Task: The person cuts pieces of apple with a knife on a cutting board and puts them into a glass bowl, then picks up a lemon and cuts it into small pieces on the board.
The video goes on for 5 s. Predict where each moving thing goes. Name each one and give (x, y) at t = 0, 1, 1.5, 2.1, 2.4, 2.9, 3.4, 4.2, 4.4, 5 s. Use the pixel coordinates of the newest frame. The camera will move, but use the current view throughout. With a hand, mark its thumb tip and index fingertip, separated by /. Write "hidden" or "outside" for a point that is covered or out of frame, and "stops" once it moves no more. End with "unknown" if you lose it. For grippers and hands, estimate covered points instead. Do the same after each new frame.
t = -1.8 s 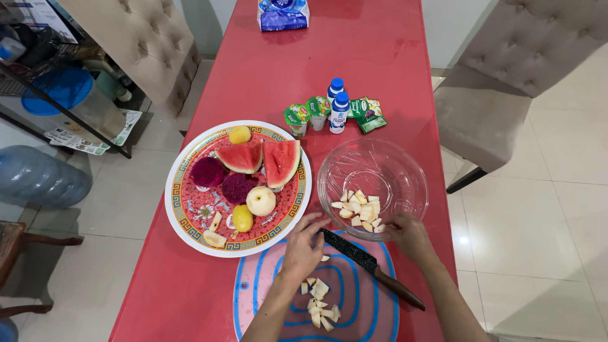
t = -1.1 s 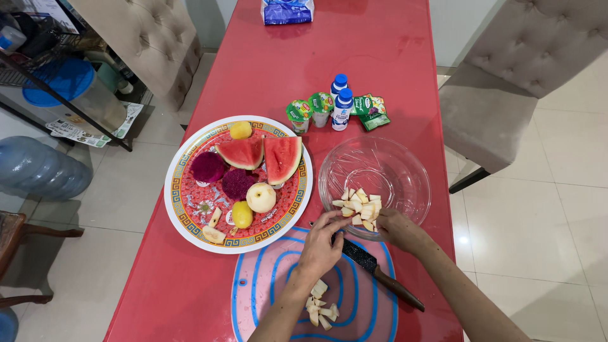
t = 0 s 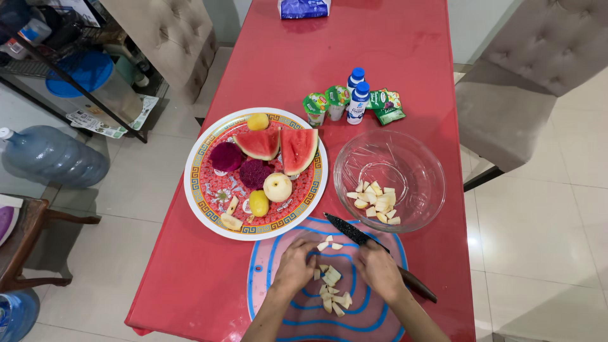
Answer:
bunch of chopped apple pieces: (332, 288) (328, 289) (320, 292) (318, 291) (318, 290) (318, 292) (321, 296) (328, 294) stops
left hand: (313, 257)/(317, 242) (321, 284)/(320, 279) (315, 288)/(309, 278) (310, 294)/(310, 282) (307, 285)/(305, 277) (304, 279)/(300, 270) (307, 282)/(301, 273) (273, 265)/(273, 260) (294, 305)/(297, 277) (323, 304)/(325, 266)
right hand: (356, 265)/(363, 258) (337, 274)/(334, 265) (322, 293)/(319, 280) (318, 294)/(317, 279) (323, 288)/(322, 272) (314, 280)/(311, 269) (317, 273)/(315, 256) (353, 278)/(345, 263) (339, 299)/(340, 264) (320, 313)/(326, 271)

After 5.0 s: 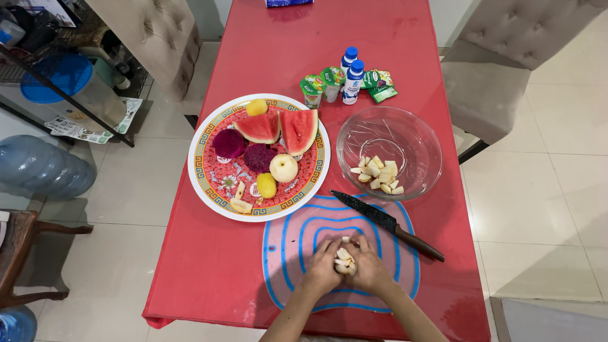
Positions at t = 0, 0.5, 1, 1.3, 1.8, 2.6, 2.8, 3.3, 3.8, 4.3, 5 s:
bunch of chopped apple pieces: (345, 261) (344, 259) (371, 207) (378, 165) (371, 166) (376, 171) stops
left hand: (341, 272)/(339, 237) (339, 266)/(341, 244) (371, 214)/(376, 192) (374, 171)/(377, 152) (366, 172)/(371, 145) (357, 180)/(363, 170) (345, 226)/(349, 212) (344, 235)/(343, 231) (355, 225)/(351, 218) (371, 170)/(366, 160) (369, 181)/(368, 172)
right hand: (340, 281)/(340, 241) (344, 264)/(343, 249) (370, 216)/(368, 207) (375, 170)/(375, 159) (375, 176)/(372, 154) (380, 191)/(377, 182) (364, 247)/(363, 235) (359, 262)/(353, 258) (357, 269)/(358, 263) (385, 177)/(387, 170) (376, 182)/(377, 175)

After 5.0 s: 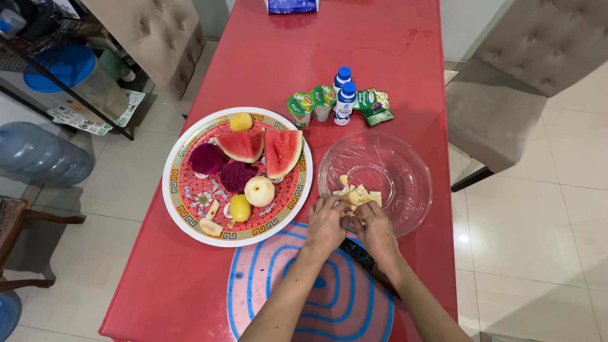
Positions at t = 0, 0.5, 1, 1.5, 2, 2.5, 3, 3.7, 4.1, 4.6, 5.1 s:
left hand: (347, 219)/(346, 208) (316, 244)/(319, 229) (247, 256)/(249, 247) (240, 271)/(241, 260) (246, 230)/(228, 204) (258, 207)/(252, 177) (256, 212)/(246, 178) (225, 214)/(213, 201) (249, 213)/(225, 199) (242, 212)/(227, 204) (265, 216)/(243, 202)
right hand: (355, 219)/(357, 213) (345, 233)/(350, 230) (299, 279)/(314, 273) (272, 273)/(270, 266) (304, 247)/(309, 241) (377, 284)/(384, 263) (373, 281)/(382, 260) (370, 280)/(378, 263) stops

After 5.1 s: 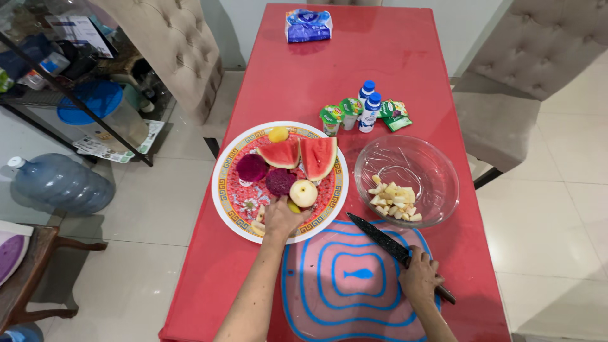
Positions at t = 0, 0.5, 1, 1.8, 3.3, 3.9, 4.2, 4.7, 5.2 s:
black knife with brown handle: (401, 256) (400, 255) (401, 256) (402, 257) (400, 292) (401, 298) (397, 300) (395, 306) (390, 307)
peeled yellow fruit (lemon): (294, 206) (292, 207) (292, 207) (292, 209) (365, 277) (367, 281) (370, 284) (365, 279) (362, 275)
left hand: (310, 213)/(288, 203) (303, 218)/(284, 196) (303, 214)/(283, 197) (299, 218)/(282, 198) (372, 288)/(358, 261) (372, 292)/(356, 266) (381, 300)/(359, 277) (366, 292)/(352, 268) (365, 280)/(352, 264)
right hand: (407, 270)/(413, 249) (408, 271)/(412, 248) (408, 270)/(409, 247) (409, 274)/(411, 248) (403, 297)/(404, 296) (401, 303)/(403, 309) (401, 318)/(399, 291) (401, 317)/(405, 313) (397, 321)/(402, 317)

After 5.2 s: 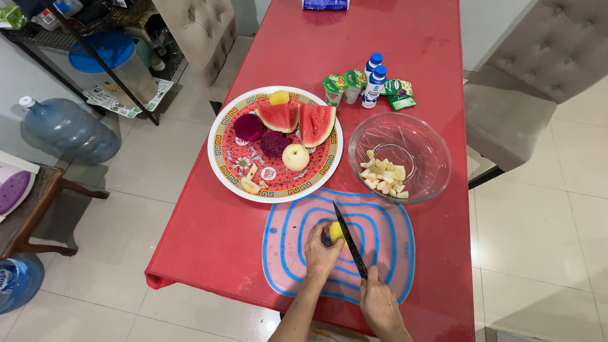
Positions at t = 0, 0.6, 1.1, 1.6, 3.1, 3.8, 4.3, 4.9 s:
black knife with brown handle: (360, 266) (354, 259) (346, 254) (356, 261) (349, 270) (344, 267) (339, 260) (357, 262)
peeled yellow fruit (lemon): (337, 233) (336, 233) (337, 234) (331, 236) (328, 240) (328, 241) (328, 241) (322, 239)
left hand: (340, 239)/(330, 223) (342, 240)/(331, 226) (339, 240)/(330, 225) (328, 237)/(324, 223) (327, 242)/(319, 232) (327, 245)/(321, 235) (326, 243)/(320, 233) (333, 245)/(320, 227)
right hand: (365, 280)/(370, 278) (358, 274)/(363, 272) (353, 274)/(353, 269) (360, 275)/(366, 265) (354, 285)/(359, 283) (350, 283)/(354, 276) (347, 281)/(347, 271) (359, 275)/(362, 259)

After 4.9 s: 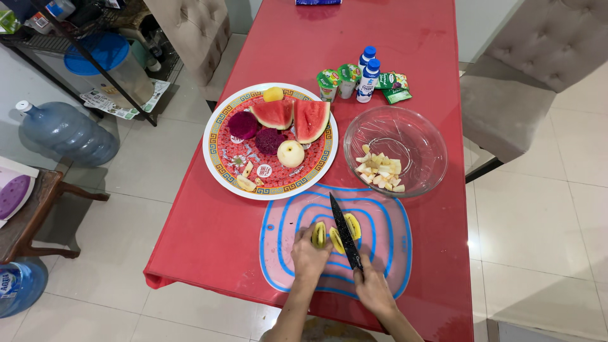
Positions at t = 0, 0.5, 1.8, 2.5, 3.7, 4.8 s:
black knife with brown handle: (353, 256) (347, 264) (337, 261) (335, 265) (334, 269) (371, 278)
left hand: (329, 240)/(316, 223) (317, 241)/(312, 226) (313, 242)/(304, 228) (311, 242)/(306, 232) (308, 243)/(302, 235) (340, 261)/(334, 245)
right hand: (356, 269)/(358, 253) (353, 279)/(359, 274) (347, 282)/(350, 276) (344, 281)/(347, 270) (340, 280)/(343, 269) (377, 292)/(382, 289)

